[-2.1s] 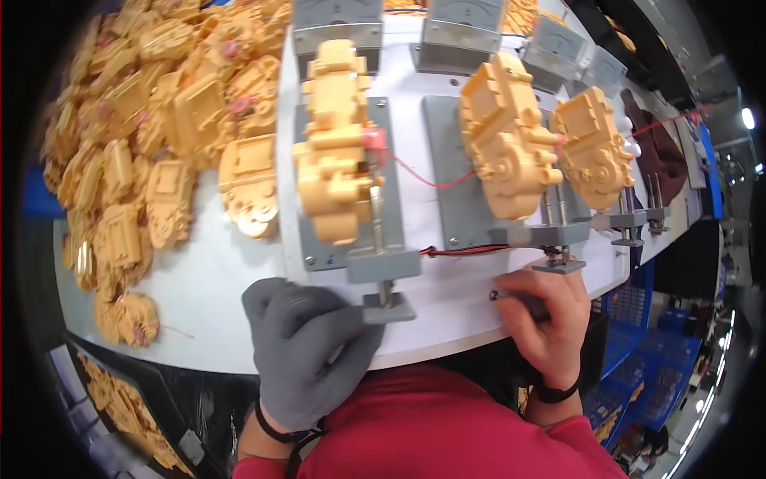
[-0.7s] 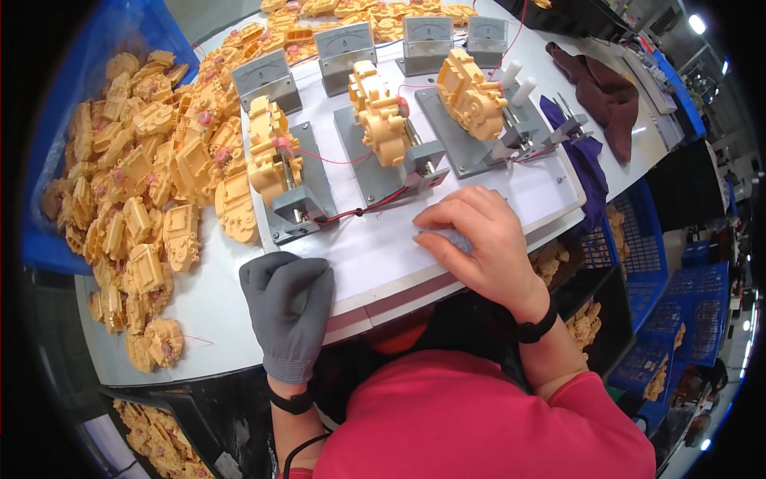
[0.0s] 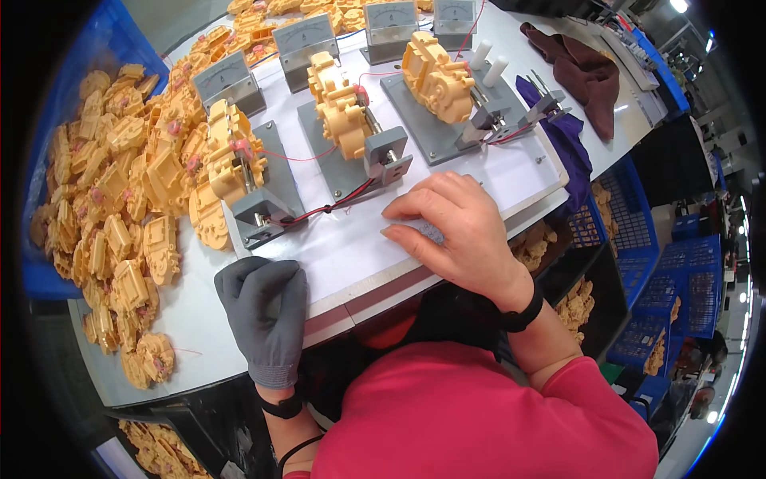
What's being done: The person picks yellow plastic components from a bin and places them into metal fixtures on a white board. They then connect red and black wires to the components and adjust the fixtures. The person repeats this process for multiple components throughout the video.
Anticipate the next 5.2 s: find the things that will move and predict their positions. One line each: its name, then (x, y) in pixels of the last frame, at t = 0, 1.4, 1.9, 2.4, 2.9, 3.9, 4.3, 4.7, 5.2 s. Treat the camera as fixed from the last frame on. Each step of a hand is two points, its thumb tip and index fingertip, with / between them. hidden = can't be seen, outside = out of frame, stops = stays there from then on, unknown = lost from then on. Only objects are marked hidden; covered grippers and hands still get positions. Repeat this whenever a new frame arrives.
yellow plastic gearbox: (232, 151) (232, 151) (232, 151) (232, 151) (232, 151) (115, 405) hidden hidden hidden
left hand: (291, 281)/(287, 272) (274, 273)/(270, 266) (308, 277)/(300, 268) (314, 279)/(307, 270) (275, 266)/(261, 240) (105, 414)/(105, 397) (134, 379)/(121, 366) (256, 293)/(247, 269) (268, 281)/(260, 257)
right hand: (392, 232)/(400, 216) (383, 235)/(396, 220) (403, 231)/(409, 218) (409, 226)/(410, 211) (303, 271)/(294, 202) (315, 241)/(291, 177) (335, 233)/(313, 169) (405, 225)/(400, 213) (403, 225)/(402, 216)

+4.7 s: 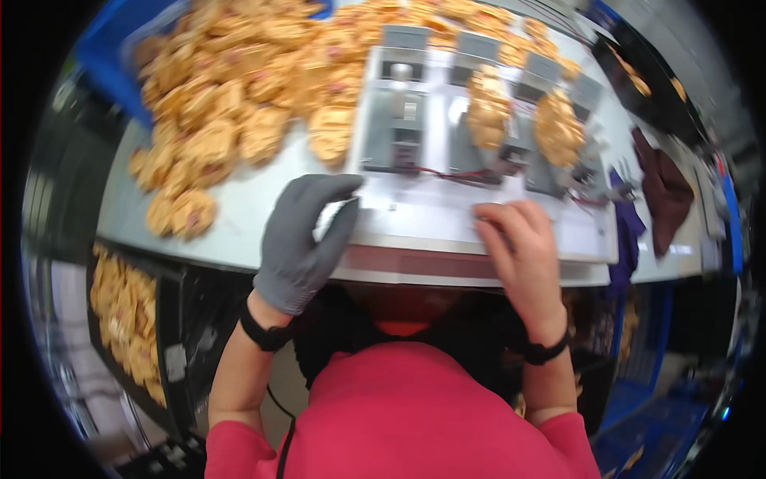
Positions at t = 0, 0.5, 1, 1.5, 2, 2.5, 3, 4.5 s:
gray metal fixture plunger: (518, 173) (518, 173) (518, 173) (518, 173) (518, 173) (518, 173) (506, 191) hidden
left hand: (346, 205)/(354, 182) (353, 207)/(362, 183) (351, 207)/(361, 187) (347, 207)/(359, 186) (353, 202)/(365, 185) (353, 162)/(370, 125) (472, 123)/(491, 117) (410, 202)/(401, 185)
right hand: (485, 226)/(487, 215) (484, 224)/(489, 216) (478, 229)/(486, 219) (477, 228)/(485, 222) (476, 227)/(485, 223) (490, 212)/(521, 170) (488, 205)/(499, 178) (558, 219)/(568, 211)

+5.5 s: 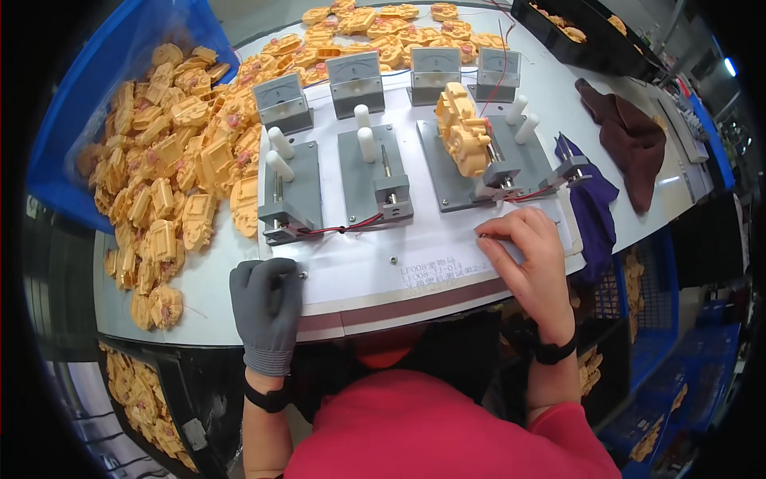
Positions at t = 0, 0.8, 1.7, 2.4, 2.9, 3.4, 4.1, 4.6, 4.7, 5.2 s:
yellow plastic gearbox: (463, 129) (463, 129) (463, 129) (463, 129) (463, 129) (463, 129) (463, 129) (222, 256) (190, 279) (117, 341)
gray metal fixture plunger: (507, 192) (507, 192) (507, 192) (507, 192) (507, 192) (507, 192) (495, 190) (495, 199) (489, 200) hidden
left hand: (286, 279)/(286, 268) (290, 278)/(286, 269) (290, 278)/(287, 269) (291, 278)/(288, 269) (291, 278)/(288, 269) (290, 277)/(288, 269) (260, 285)/(255, 259) (435, 149)/(457, 135) (447, 143)/(455, 130) (127, 349)/(107, 331)
right hand: (487, 243)/(488, 232) (482, 243)/(485, 234) (483, 244)/(489, 234) (486, 243)/(490, 234) (487, 242)/(491, 235) (490, 235)/(493, 231) (477, 222)/(501, 173) (475, 216)/(487, 194) (476, 215)/(486, 192) (526, 183)/(526, 156)

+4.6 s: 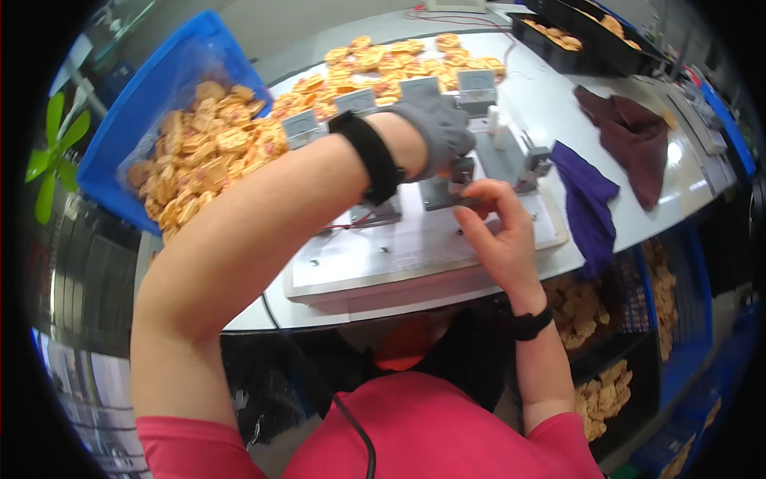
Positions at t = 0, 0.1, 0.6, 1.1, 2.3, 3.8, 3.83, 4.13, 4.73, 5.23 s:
yellow plastic gearbox: (247, 243) (223, 260) (155, 314) hidden hidden hidden hidden hidden hidden hidden
yellow plastic gearbox: (205, 244) (205, 244) (205, 244) (205, 244) (202, 228) (248, 232) (248, 232) (242, 228) (236, 225) (260, 182)
gray metal fixture plunger: (295, 228) (295, 228) (295, 228) (295, 228) (295, 228) (309, 234) (310, 235) (308, 238) stops
left hand: (424, 163)/(443, 150) (433, 157)/(440, 146) (162, 322)/(146, 305) (145, 340)/(133, 336) (196, 248)/(193, 234) (232, 231)/(256, 236) (232, 231)/(256, 235) (229, 239)/(251, 227) (230, 241)/(261, 221) (231, 173)/(254, 174)
right hand: (452, 213)/(463, 194) (458, 214)/(466, 194) (515, 188)/(514, 164) (519, 185)/(522, 157) (368, 305)/(365, 258) (316, 256)/(314, 225) (316, 256)/(315, 227) (313, 261)/(313, 232) (309, 261)/(305, 231) (306, 261)/(307, 234)

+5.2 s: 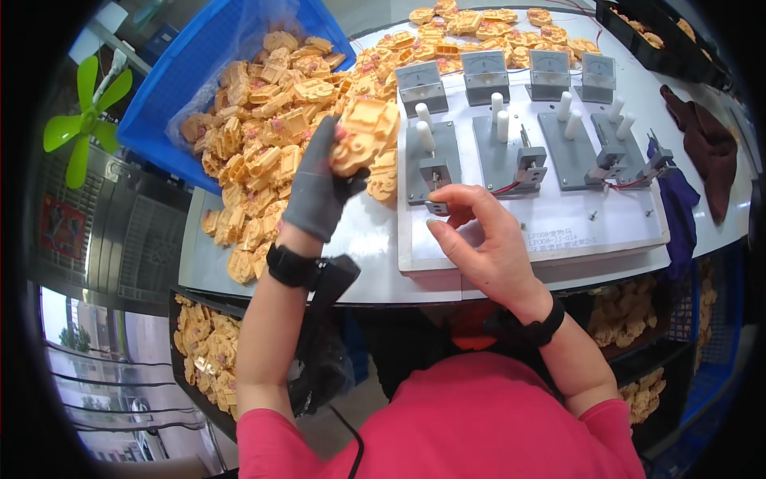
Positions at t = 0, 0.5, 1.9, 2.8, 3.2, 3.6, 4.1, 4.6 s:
yellow plastic gearbox: (364, 135) (420, 121) (422, 135) stops
yellow plastic gearbox: hidden hidden (301, 267) (324, 247) (292, 258) (295, 235) (292, 224) (310, 201)
gray metal fixture plunger: (438, 207) (434, 208) (437, 187) stops
left hand: (328, 121)/(352, 126) (416, 117)/(402, 93) (316, 283)/(292, 266) (339, 265)/(319, 245) (281, 275)/(286, 254) (264, 252)/(283, 225) (267, 241)/(290, 221) (265, 219)/(307, 198)
right hand: (435, 230)/(437, 199) (430, 235)/(432, 199) (449, 234)/(450, 229) (451, 231)/(452, 225) (476, 230)/(472, 215) (588, 185)/(595, 156) (553, 192)/(552, 161) (538, 191)/(536, 157)

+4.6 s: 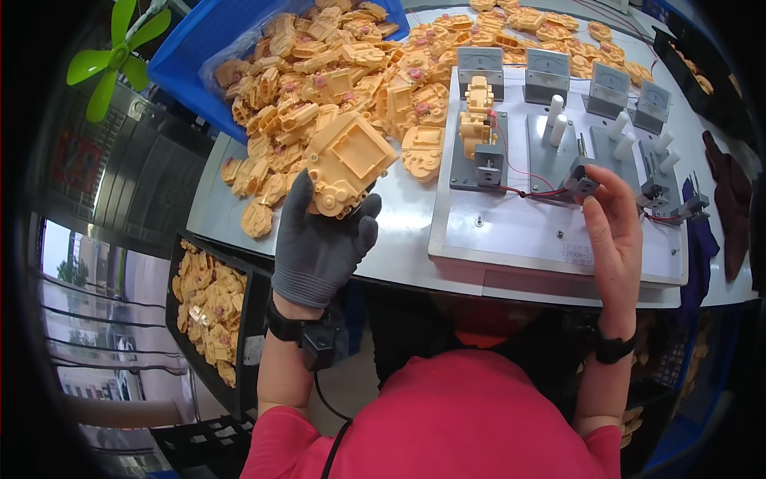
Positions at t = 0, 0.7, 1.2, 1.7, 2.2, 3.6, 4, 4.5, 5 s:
yellow plastic gearbox: (348, 163) (371, 157) (381, 158) (386, 158) (548, 76) (556, 103) (562, 129) stops
yellow plastic gearbox: (361, 148) (361, 148) (361, 148) (361, 148) (361, 148) (361, 148) (361, 148) (361, 148) (377, 171)
gray metal fixture plunger: (582, 188) (583, 189) (581, 186) (581, 189) (588, 207) (584, 209) (580, 191) stops
left hand: (297, 173)/(345, 159) (308, 168)/(364, 159) (364, 198)/(381, 175) (333, 179)/(376, 173) (510, 93)/(549, 63) (529, 146)/(573, 131) (519, 135)/(588, 108) (357, 193)/(362, 149) (379, 225)/(380, 175)
right hand: (585, 203)/(588, 170) (580, 208)/(587, 173) (576, 211)/(587, 174) (577, 209)/(587, 177) (569, 220)/(581, 197) (562, 227)/(574, 198) (564, 219)/(578, 189) (578, 213)/(593, 189) (580, 214)/(594, 192)

